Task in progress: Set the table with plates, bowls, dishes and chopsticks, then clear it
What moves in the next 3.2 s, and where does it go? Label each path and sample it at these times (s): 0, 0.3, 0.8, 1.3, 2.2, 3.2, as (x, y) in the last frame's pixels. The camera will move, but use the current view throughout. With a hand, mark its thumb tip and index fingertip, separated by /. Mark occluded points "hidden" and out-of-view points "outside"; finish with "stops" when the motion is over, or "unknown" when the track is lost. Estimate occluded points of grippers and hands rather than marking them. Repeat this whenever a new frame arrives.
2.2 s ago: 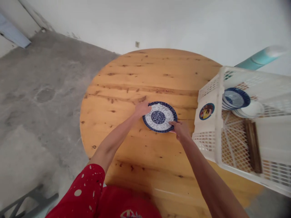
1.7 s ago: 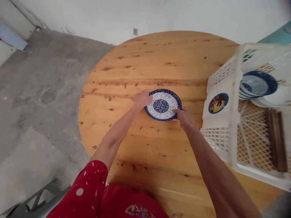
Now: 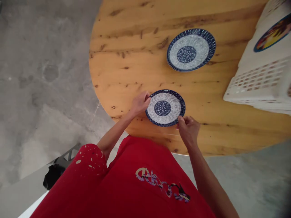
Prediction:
left hand: (150, 98)/(149, 100) (148, 100)/(148, 101) (125, 121)/(126, 122) (127, 129)/(129, 129) (103, 101)/(105, 104) (148, 102)/(145, 106)
right hand: (179, 116)/(180, 123) (176, 116)/(176, 123) (189, 154)/(183, 154) (173, 152)/(169, 151) (139, 139)/(139, 138) (168, 122)/(163, 126)

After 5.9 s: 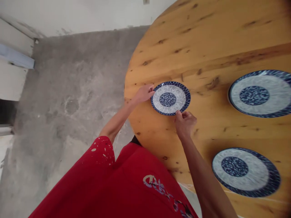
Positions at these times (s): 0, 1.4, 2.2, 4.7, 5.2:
blue and white patterned plate: (260, 94) (260, 94) (260, 94) (268, 91) outside
right hand: (177, 110)/(178, 118) (157, 146)/(154, 148) (150, 165)/(148, 163) (254, 112)/(242, 115) (277, 82)/(253, 94)

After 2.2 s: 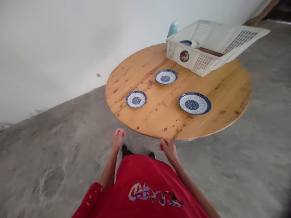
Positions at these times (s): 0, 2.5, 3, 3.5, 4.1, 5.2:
blue and white patterned plate: (166, 77) (167, 75) (161, 67) (131, 73) (124, 77) (126, 76)
left hand: (122, 131)/(123, 131) (158, 75)/(162, 76) (152, 66)/(156, 66) (126, 71)/(131, 69) (123, 74)/(128, 73) (122, 69)/(124, 71)
right hand: (160, 140)/(159, 143) (173, 84)/(173, 88) (163, 71)/(163, 78) (131, 82)/(130, 85) (122, 82)/(120, 85) (117, 83)/(116, 88)

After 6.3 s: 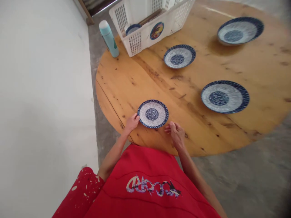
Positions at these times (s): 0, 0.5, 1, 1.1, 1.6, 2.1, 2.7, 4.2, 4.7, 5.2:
blue and white patterned plate: (153, 114) (154, 113) (156, 115) (152, 114) (152, 112) (156, 114) (153, 117) (157, 118) stops
blue and white patterned plate: (179, 56) (179, 56) (179, 56) (179, 56) (179, 56) (179, 56) (179, 56) (173, 70) (143, 87) (122, 85)
left hand: (139, 116)/(138, 120) (139, 116)/(138, 120) (140, 114)/(137, 118) (139, 112)/(136, 116) (140, 111)/(137, 115) (140, 113)/(137, 117) (139, 115)/(136, 120) (158, 72)/(158, 78) (131, 90)/(130, 93) (111, 90)/(112, 93)

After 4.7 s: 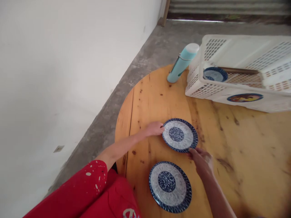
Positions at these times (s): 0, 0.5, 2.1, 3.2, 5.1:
blue and white patterned plate: (179, 135) (152, 110) (158, 111) (157, 103) (148, 102)
left hand: (165, 128)/(161, 132) (143, 109)/(141, 113) (144, 106)/(142, 108) (148, 102)/(144, 104) (146, 101)/(142, 104)
right hand: (188, 148)/(189, 151) (164, 122)/(164, 124) (192, 183)/(189, 180) (156, 121)/(151, 120) (148, 120)/(142, 122)

